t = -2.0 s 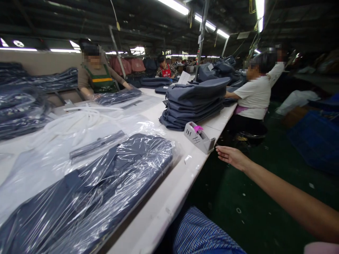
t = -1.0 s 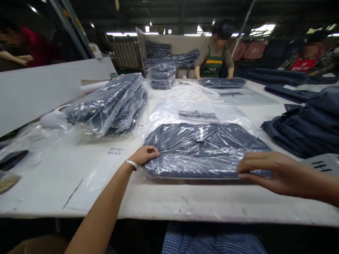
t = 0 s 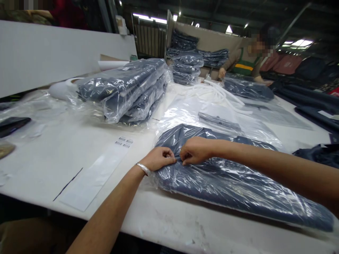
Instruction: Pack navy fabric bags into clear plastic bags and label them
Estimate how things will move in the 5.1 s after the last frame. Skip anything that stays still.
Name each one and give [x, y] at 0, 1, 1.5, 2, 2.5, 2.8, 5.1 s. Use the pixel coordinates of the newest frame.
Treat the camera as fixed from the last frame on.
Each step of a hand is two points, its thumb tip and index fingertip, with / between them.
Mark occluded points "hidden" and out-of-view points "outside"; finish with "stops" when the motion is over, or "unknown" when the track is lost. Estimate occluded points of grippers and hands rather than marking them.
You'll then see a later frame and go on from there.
navy bag in clear plastic: [228, 173] [228, 172] [247, 173] [240, 172] [234, 168] [261, 201] [227, 198]
left hand: [178, 161]/[174, 161] [178, 161]/[174, 161] [180, 163]/[172, 160] [203, 170]/[203, 155] [225, 200]/[246, 185] [221, 216]/[254, 200] [100, 185]/[93, 174]
right hand: [186, 164]/[185, 163] [184, 154]/[187, 147] [212, 189]/[204, 173] [281, 224]/[250, 209] [255, 195]/[252, 192] outside/[290, 246] outside/[226, 236]

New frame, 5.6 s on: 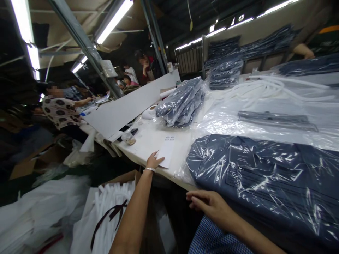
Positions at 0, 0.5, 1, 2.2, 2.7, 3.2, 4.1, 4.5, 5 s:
white label backing sheet: [166, 151] [141, 190] [170, 200] [181, 206] [180, 206] [177, 206] [175, 188] stops
small barcode sticker: [172, 140] [173, 155] [174, 173] hidden hidden hidden [180, 194] stops
left hand: [163, 157]/[158, 153] [138, 195]/[135, 183] [159, 218]/[158, 205] [180, 201]/[178, 182] [177, 198]/[172, 180] [173, 196]/[165, 179] [176, 205]/[171, 182] [175, 202]/[176, 188] [179, 205]/[179, 191]
right hand: [191, 199]/[185, 196] [181, 190]/[178, 190] [179, 188]/[176, 186] [184, 200]/[180, 197] [182, 201]/[178, 196] [179, 199]/[176, 195] [184, 191]/[177, 195] stops

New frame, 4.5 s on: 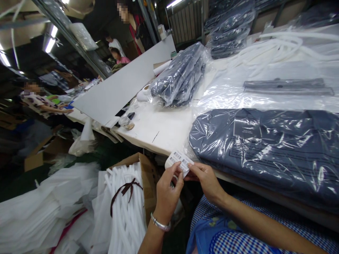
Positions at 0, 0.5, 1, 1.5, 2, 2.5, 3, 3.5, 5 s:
white label backing sheet: [179, 163] [178, 163] [179, 162] [178, 166] [170, 137] stops
small barcode sticker: [184, 167] [184, 168] [185, 168] [165, 165] [158, 150] [214, 143] [276, 156] [305, 158] [297, 129]
left hand: [180, 175]/[179, 163] [184, 177]/[183, 165] [183, 176]/[184, 167] [165, 167]/[160, 162] [152, 153]/[149, 151] [209, 156]/[217, 148] [265, 156]/[258, 138] [306, 155]/[287, 139] [284, 136]/[297, 127]
right hand: [189, 164]/[181, 168] [189, 164]/[182, 170] [189, 165]/[181, 171] [188, 157]/[184, 164] [178, 114]/[179, 110] [222, 152]/[212, 143] [286, 159]/[267, 154] [320, 159]/[311, 162] [298, 135]/[292, 126]

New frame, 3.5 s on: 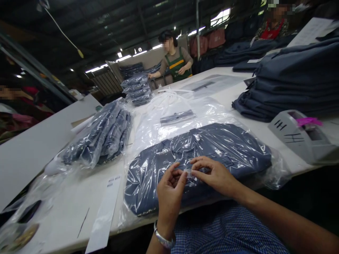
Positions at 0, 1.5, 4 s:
navy bag in clear plastic: [196, 164] [196, 164] [41, 126]
small barcode sticker: [189, 174] [187, 148] [46, 89]
left hand: [186, 173]/[179, 163] [184, 156]/[186, 147] [31, 175]/[32, 170]
right hand: [192, 171]/[193, 173] [189, 152]/[185, 147] [83, 93]/[84, 96]

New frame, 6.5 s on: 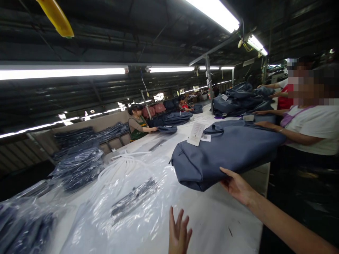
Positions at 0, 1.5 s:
navy fabric bag with tags: [225, 152] outside

